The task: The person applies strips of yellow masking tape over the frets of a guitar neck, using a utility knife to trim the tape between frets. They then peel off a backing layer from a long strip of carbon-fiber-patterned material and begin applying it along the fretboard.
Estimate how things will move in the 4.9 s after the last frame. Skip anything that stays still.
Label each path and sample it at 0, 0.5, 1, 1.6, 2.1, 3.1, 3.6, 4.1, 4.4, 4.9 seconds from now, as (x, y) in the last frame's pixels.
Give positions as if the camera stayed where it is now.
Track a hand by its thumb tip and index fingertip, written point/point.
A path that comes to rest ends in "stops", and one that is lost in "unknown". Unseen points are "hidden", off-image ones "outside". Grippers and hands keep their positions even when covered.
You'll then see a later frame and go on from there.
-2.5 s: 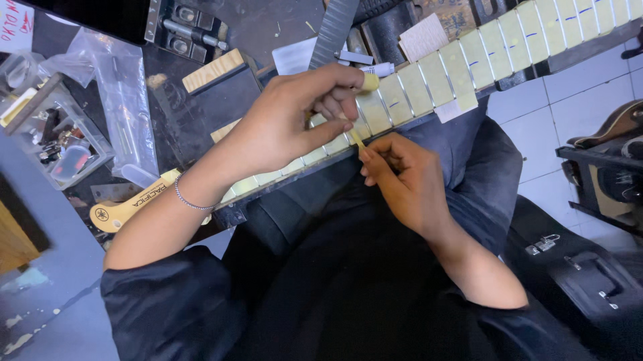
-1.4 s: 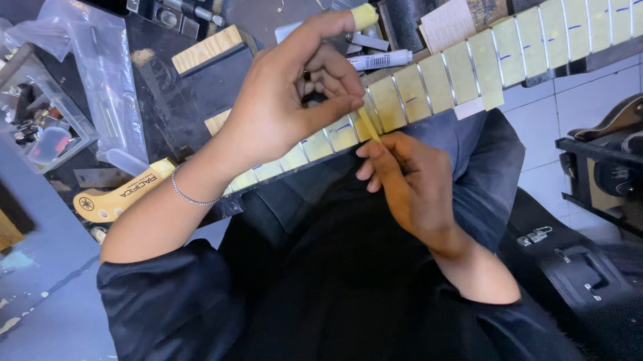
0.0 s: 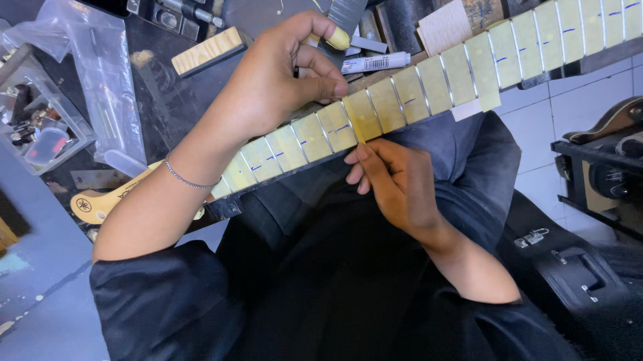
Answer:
narrow yellow masking tape strip: (353, 120) (354, 120) (354, 120) (356, 126) (354, 124) (354, 127) (354, 130) stops
left hand: (345, 82)/(336, 45) (345, 82)/(335, 44) (346, 83)/(335, 50) (346, 83)/(339, 46) (345, 76)/(341, 50) (347, 89)/(345, 63) (344, 89)/(342, 59) (336, 77)/(336, 54) (327, 59)/(329, 44) (332, 61)/(334, 48)
right hand: (361, 148)/(346, 162) (361, 149)/(346, 161) (360, 150)/(349, 165) (383, 160)/(379, 163) (360, 126)/(356, 78) (359, 140)/(348, 74) (350, 108)/(356, 81) (348, 118)/(356, 85) (349, 108)/(357, 82) (348, 102)/(360, 74)

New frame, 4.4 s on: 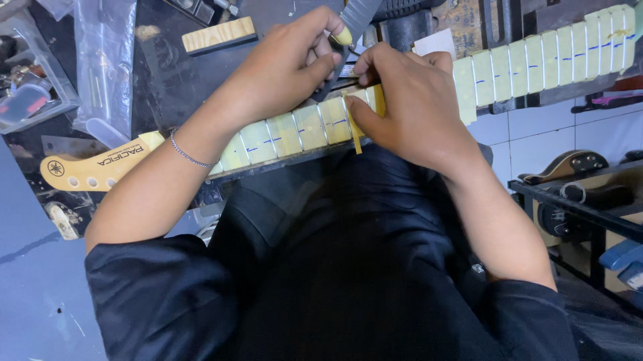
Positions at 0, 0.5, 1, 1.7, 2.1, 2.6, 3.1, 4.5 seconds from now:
long gray patterned strip with yellow backing: (360, 13) (360, 13) (360, 13) (360, 13) (360, 13) (360, 13) (358, 1) outside
left hand: (336, 56)/(340, 42) (341, 56)/(345, 45) (343, 60)/(341, 51) (344, 58)/(345, 45) (338, 119)/(357, 54) (346, 113)/(356, 67) (312, 31)/(320, 11) (322, 65)/(335, 14)
right hand: (351, 101)/(361, 78) (350, 96)/(364, 73) (363, 146)/(354, 79) (352, 139)/(340, 85) (358, 137)/(348, 86) (353, 143)/(339, 84) (340, 144)/(339, 88) (344, 124)/(344, 81)

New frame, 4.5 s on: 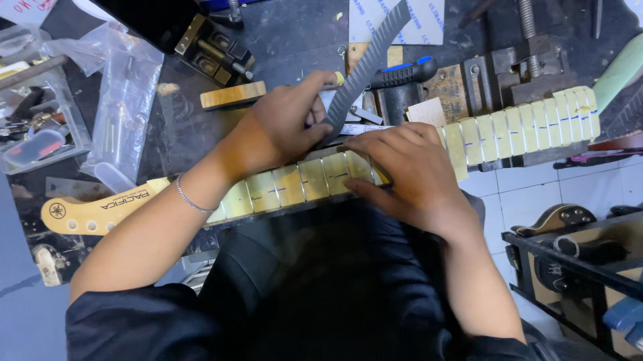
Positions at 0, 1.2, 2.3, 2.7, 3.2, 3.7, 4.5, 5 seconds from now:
long gray patterned strip with yellow backing: (364, 68) (380, 131) (405, 161) (364, 186) (335, 237) (352, 196) (365, 217) (357, 206)
left hand: (326, 129)/(338, 88) (358, 151)/(360, 109) (357, 157)/(353, 109) (337, 186)/(353, 110) (350, 176)/(357, 128) (357, 160)/(346, 105) (363, 166)/(346, 131) (358, 165)/(351, 98)
right hand: (345, 182)/(346, 145) (398, 130)/(397, 92) (402, 188)/(419, 142) (405, 200)/(373, 197) (365, 213)/(343, 186) (350, 200)/(354, 178) (347, 191)/(348, 172) (358, 180)/(349, 195)

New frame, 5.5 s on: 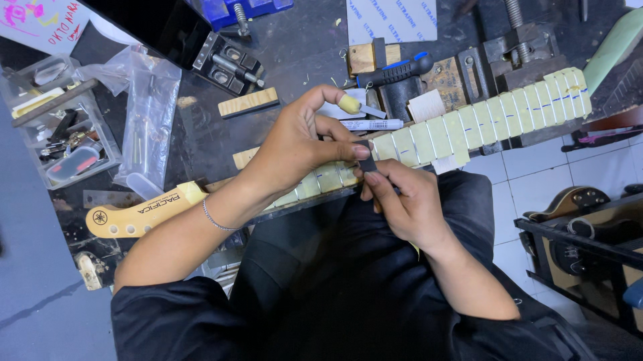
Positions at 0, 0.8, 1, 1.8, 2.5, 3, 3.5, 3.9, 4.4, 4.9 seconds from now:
long gray patterned strip with yellow backing: (373, 175) (377, 179) (368, 174) (374, 173) (382, 169) (368, 156) (364, 151) (360, 148) (362, 132) (350, 114)
left hand: (367, 152)/(355, 114) (369, 159)/(361, 106) (370, 164)/(362, 122) (375, 187)/(376, 142) (384, 197)/(384, 142) (387, 180)/(381, 136) (386, 180)/(380, 140) (386, 176)/(375, 137) (380, 176)/(376, 136) (371, 157)/(356, 123)
right hand: (370, 173)/(359, 181) (366, 180)/(361, 176) (367, 183)/(364, 201) (362, 203)/(374, 170) (383, 196)/(382, 184) (380, 189)/(378, 184) (377, 189)/(375, 195) (378, 189)/(372, 198) (381, 196)/(389, 177) (387, 182)/(382, 197)

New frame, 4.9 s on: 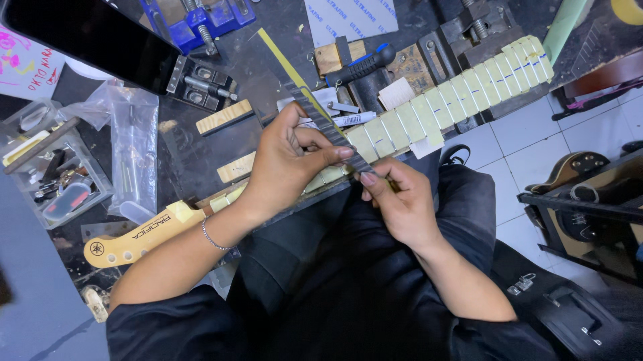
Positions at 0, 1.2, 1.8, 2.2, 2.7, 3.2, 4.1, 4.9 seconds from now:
long gray patterned strip with yellow backing: (316, 113) (281, 105) (285, 112) (275, 119) (268, 126) (284, 131) (297, 92) (294, 97)
left hand: (343, 151)/(324, 121) (357, 168)/(349, 127) (361, 168)/(357, 130) (361, 173)/(356, 141) (358, 199)/(362, 165) (355, 206)/(359, 170) (351, 181)/(350, 135) (360, 164)/(349, 123)
right hand: (363, 173)/(362, 188) (365, 180)/(370, 157) (370, 176)/(362, 175) (373, 180)/(379, 165) (374, 183)/(375, 176) (358, 233)/(371, 221) (372, 192)/(373, 188) (363, 183)/(370, 170)

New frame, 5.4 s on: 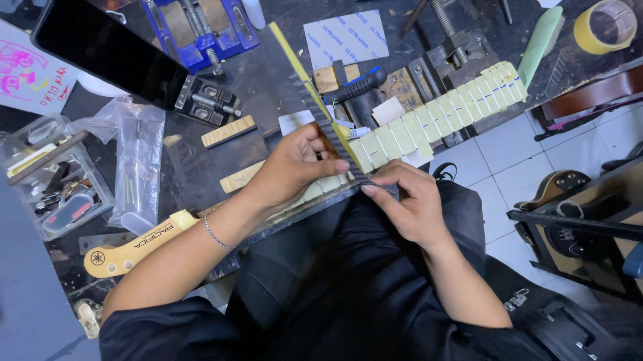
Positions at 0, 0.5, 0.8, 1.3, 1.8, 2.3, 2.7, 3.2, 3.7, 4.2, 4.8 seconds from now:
long gray patterned strip with yellow backing: (318, 107) (330, 115) (323, 121) (326, 136) (333, 148) (337, 167) (352, 179) (370, 208) (370, 204) (463, 136) (498, 153)
left hand: (351, 166)/(345, 135) (354, 186)/(347, 151) (352, 173)/(340, 139) (354, 168)/(342, 133) (362, 183)/(353, 143) (354, 178)/(347, 155) (344, 166)/(328, 121) (345, 164)/(332, 131) (336, 151)/(322, 131) (364, 199)/(370, 179) (358, 188)/(353, 151)
right hand: (365, 186)/(369, 185) (363, 183)/(361, 184) (356, 185)/(358, 173) (359, 187)/(357, 191) (355, 191)/(358, 197) (348, 190)/(346, 201) (357, 189)/(353, 203) (352, 186)/(349, 191) (354, 192)/(351, 173) (450, 141)/(450, 138) (388, 164)/(393, 160)

